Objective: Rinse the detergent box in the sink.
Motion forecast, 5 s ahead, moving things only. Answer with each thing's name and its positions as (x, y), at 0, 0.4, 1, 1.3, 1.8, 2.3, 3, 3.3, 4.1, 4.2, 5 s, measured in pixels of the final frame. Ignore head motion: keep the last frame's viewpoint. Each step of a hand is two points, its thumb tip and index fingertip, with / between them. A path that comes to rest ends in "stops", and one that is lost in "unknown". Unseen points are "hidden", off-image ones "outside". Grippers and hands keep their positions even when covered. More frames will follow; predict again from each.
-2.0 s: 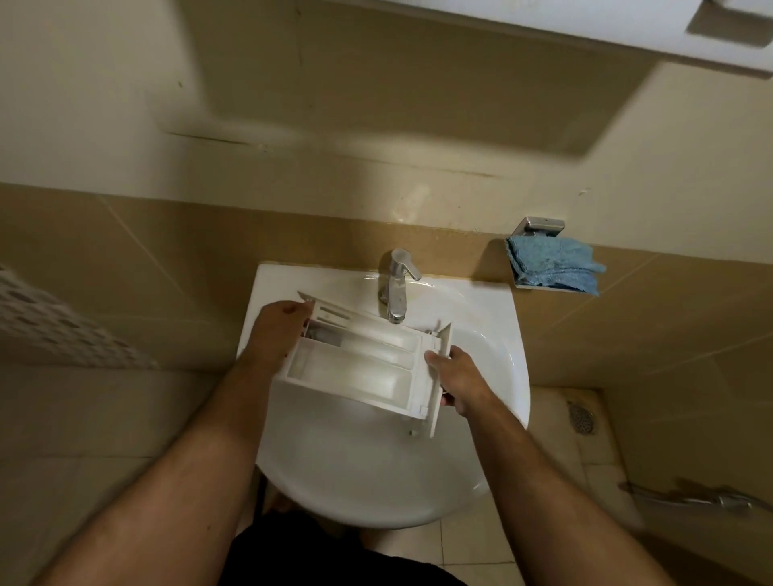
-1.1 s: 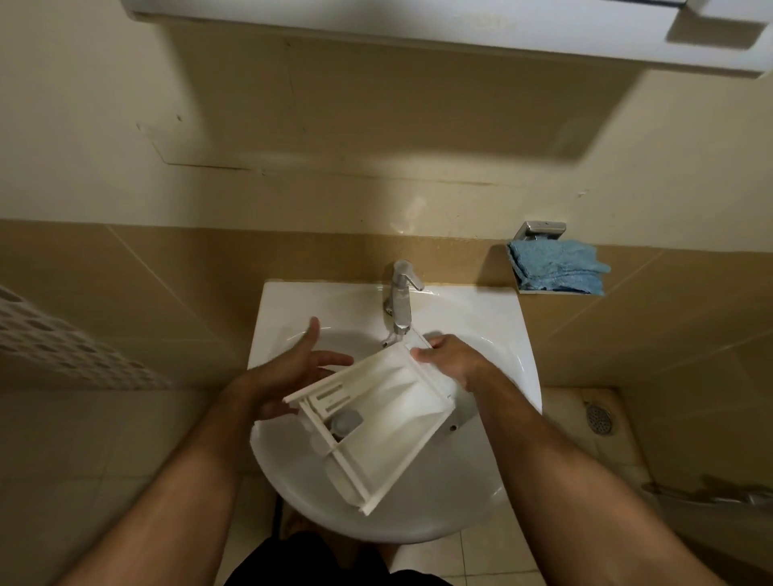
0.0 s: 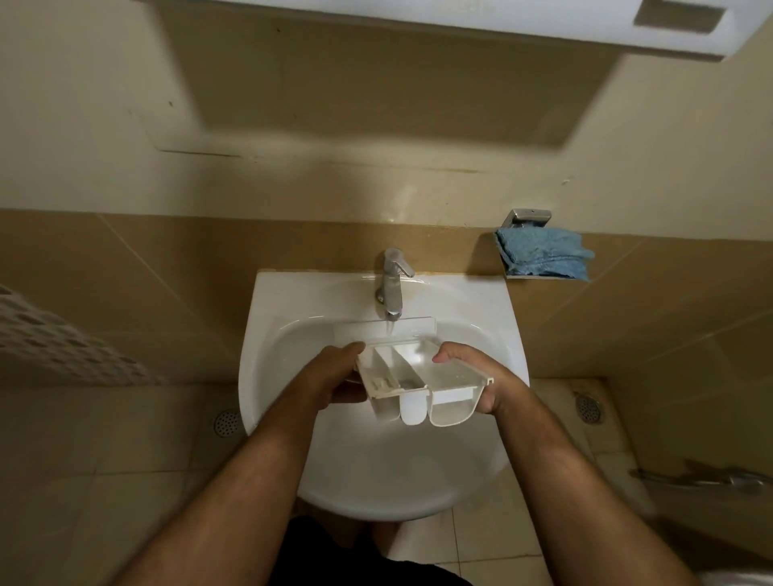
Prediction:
white plastic detergent drawer: (417, 372) (430, 374) (435, 373) (402, 389) (434, 398) (442, 394) (434, 370) (426, 369) (419, 380) (406, 379) (406, 388)
left hand: (362, 346)/(369, 366) (347, 353)/(345, 344) (354, 348)/(358, 352) (331, 365)/(328, 376) (366, 402)/(359, 399) (361, 326)/(383, 368) (372, 355)/(397, 363) (373, 341)/(382, 353) (363, 320)/(372, 327) (362, 323)/(373, 331) (339, 326)/(350, 339)
right hand: (434, 361)/(427, 367) (454, 354)/(449, 363) (457, 356)/(455, 372) (411, 358)/(415, 368) (420, 361)/(433, 364) (416, 369)/(405, 347) (437, 399)/(430, 352) (445, 409)/(429, 362) (401, 508)/(411, 427) (379, 458)/(395, 393) (400, 350)/(402, 354)

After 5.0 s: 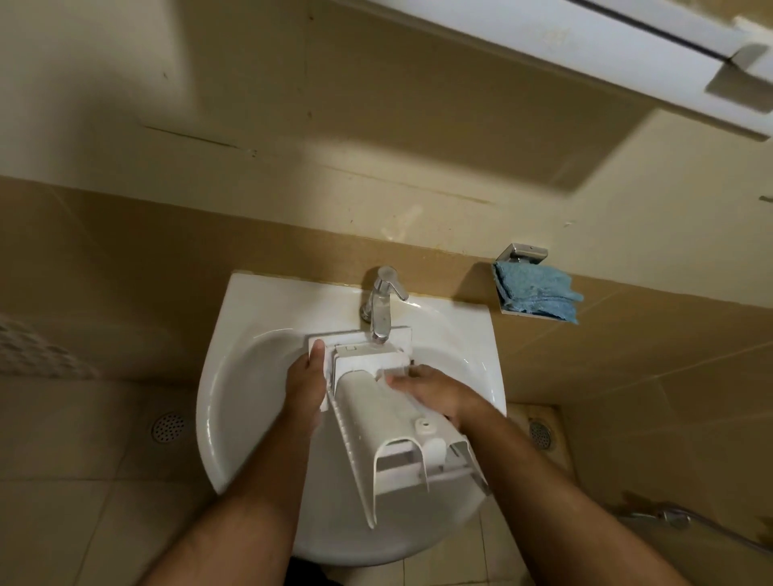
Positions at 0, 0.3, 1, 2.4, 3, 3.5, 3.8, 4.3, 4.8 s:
white plastic detergent drawer: (386, 417) (411, 383) (418, 383) (377, 388) (387, 432) (384, 422) (380, 385) (381, 376) (357, 384)
left hand: (319, 342)/(330, 357) (357, 330)/(350, 351) (380, 331)/(372, 355) (335, 336)/(342, 364) (288, 342)/(317, 368) (335, 350)/(336, 355) (335, 338)/(330, 352) (329, 333)/(322, 337) (301, 334)/(300, 338)
right hand: (386, 377)/(385, 380) (431, 370)/(432, 378) (442, 371)/(446, 377) (400, 371)/(397, 375) (398, 397)/(389, 362) (380, 391)/(368, 364) (386, 351)/(393, 345) (384, 371)/(400, 330) (344, 391)/(346, 351)

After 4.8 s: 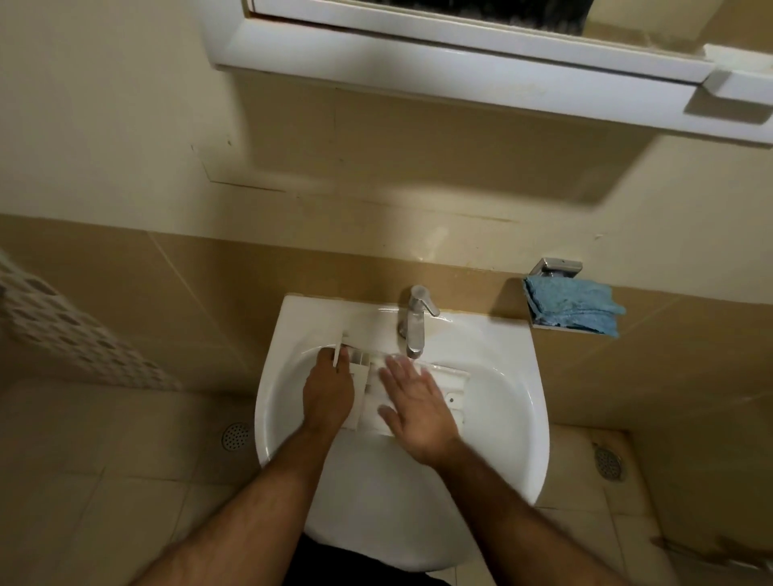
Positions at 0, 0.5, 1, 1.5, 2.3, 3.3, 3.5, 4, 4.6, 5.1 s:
white plastic detergent drawer: (393, 395) (394, 380) (391, 382) (406, 379) (383, 369) (423, 362) (422, 363) (384, 365) (373, 386) (363, 396)
left hand: (341, 348)/(341, 352) (340, 338)/(338, 336) (334, 341)/(332, 338) (359, 341)/(361, 344) (333, 330)/(330, 326) (368, 333)/(368, 335) (366, 333)/(366, 335) (328, 334)/(325, 332) (307, 371)/(313, 372) (295, 395)/(298, 391)
right hand: (381, 402)/(383, 364) (382, 379)/(411, 353) (403, 378)/(448, 351) (419, 392)/(442, 360) (367, 416)/(380, 363) (411, 421)/(397, 371) (445, 433)/(427, 382) (393, 424)/(375, 376) (417, 382)/(438, 391) (385, 395)/(417, 405)

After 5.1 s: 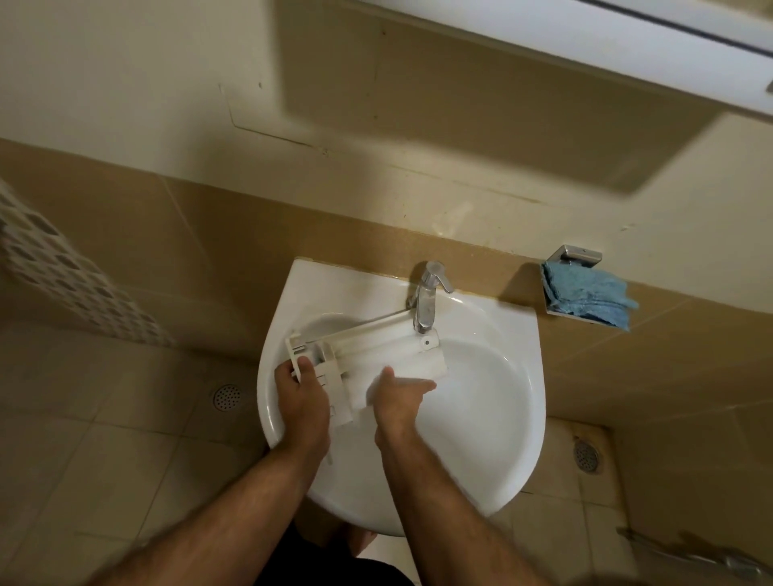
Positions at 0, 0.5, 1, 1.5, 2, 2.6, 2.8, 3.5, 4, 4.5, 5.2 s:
white plastic detergent drawer: (368, 366) (378, 373) (431, 373) (436, 371) (452, 383) (450, 394) (437, 398) (468, 390) (442, 370) (420, 358) (448, 370)
left hand: (302, 357)/(305, 354) (319, 353)/(326, 354) (350, 333)/(378, 358) (345, 345)/(373, 359) (373, 334)/(392, 351) (398, 320)/(409, 334) (381, 334)/(392, 349) (408, 340)/(414, 343) (409, 348)/(399, 349) (392, 321)/(365, 316) (381, 323)/(387, 338)
right hand: (389, 368)/(418, 381) (397, 362)/(438, 374) (444, 368)/(513, 378) (434, 393)/(520, 390) (484, 428)/(512, 426) (446, 414)/(463, 381) (444, 420)/(449, 398) (495, 386)/(490, 390) (452, 354)/(443, 357) (409, 360)/(408, 359) (463, 371)/(462, 366)

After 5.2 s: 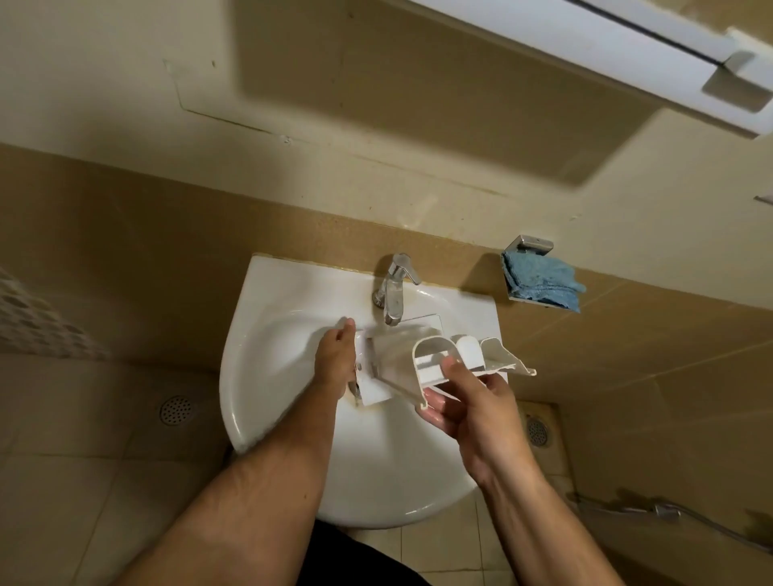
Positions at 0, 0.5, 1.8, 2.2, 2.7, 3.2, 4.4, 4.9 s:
white plastic detergent drawer: (420, 360) (396, 393) (372, 387) (376, 374) (381, 359) (367, 356) (377, 344) (376, 346)
left hand: (349, 318)/(355, 333) (333, 346)/(350, 384) (327, 366)/(327, 357) (335, 373)/(329, 357) (351, 376)/(346, 367) (335, 386)/(332, 359) (346, 353)/(347, 346) (333, 356)/(330, 351)
right hand: (440, 359)/(437, 354) (418, 409)/(410, 370) (462, 436)/(409, 410) (467, 438)/(421, 383) (440, 399)/(416, 363) (419, 409)/(399, 371) (374, 359)/(362, 353) (428, 276)/(425, 280)

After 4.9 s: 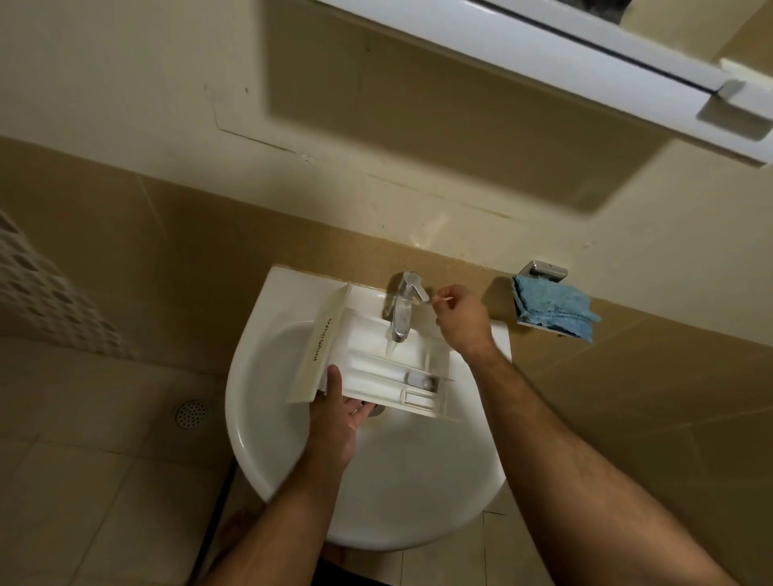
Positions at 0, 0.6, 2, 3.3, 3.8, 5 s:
white plastic detergent drawer: (380, 360) (377, 363) (365, 297) outside outside (598, 108)
chrome faucet lever handle: (418, 288) (412, 287) hidden (394, 336) stops
left hand: (337, 366)/(336, 362) (336, 366)/(326, 363) (299, 282)/(325, 254) unknown
right hand: (436, 295)/(433, 298) (411, 290)/(409, 310) (425, 304)/(409, 272) outside outside (702, 228)/(727, 112)

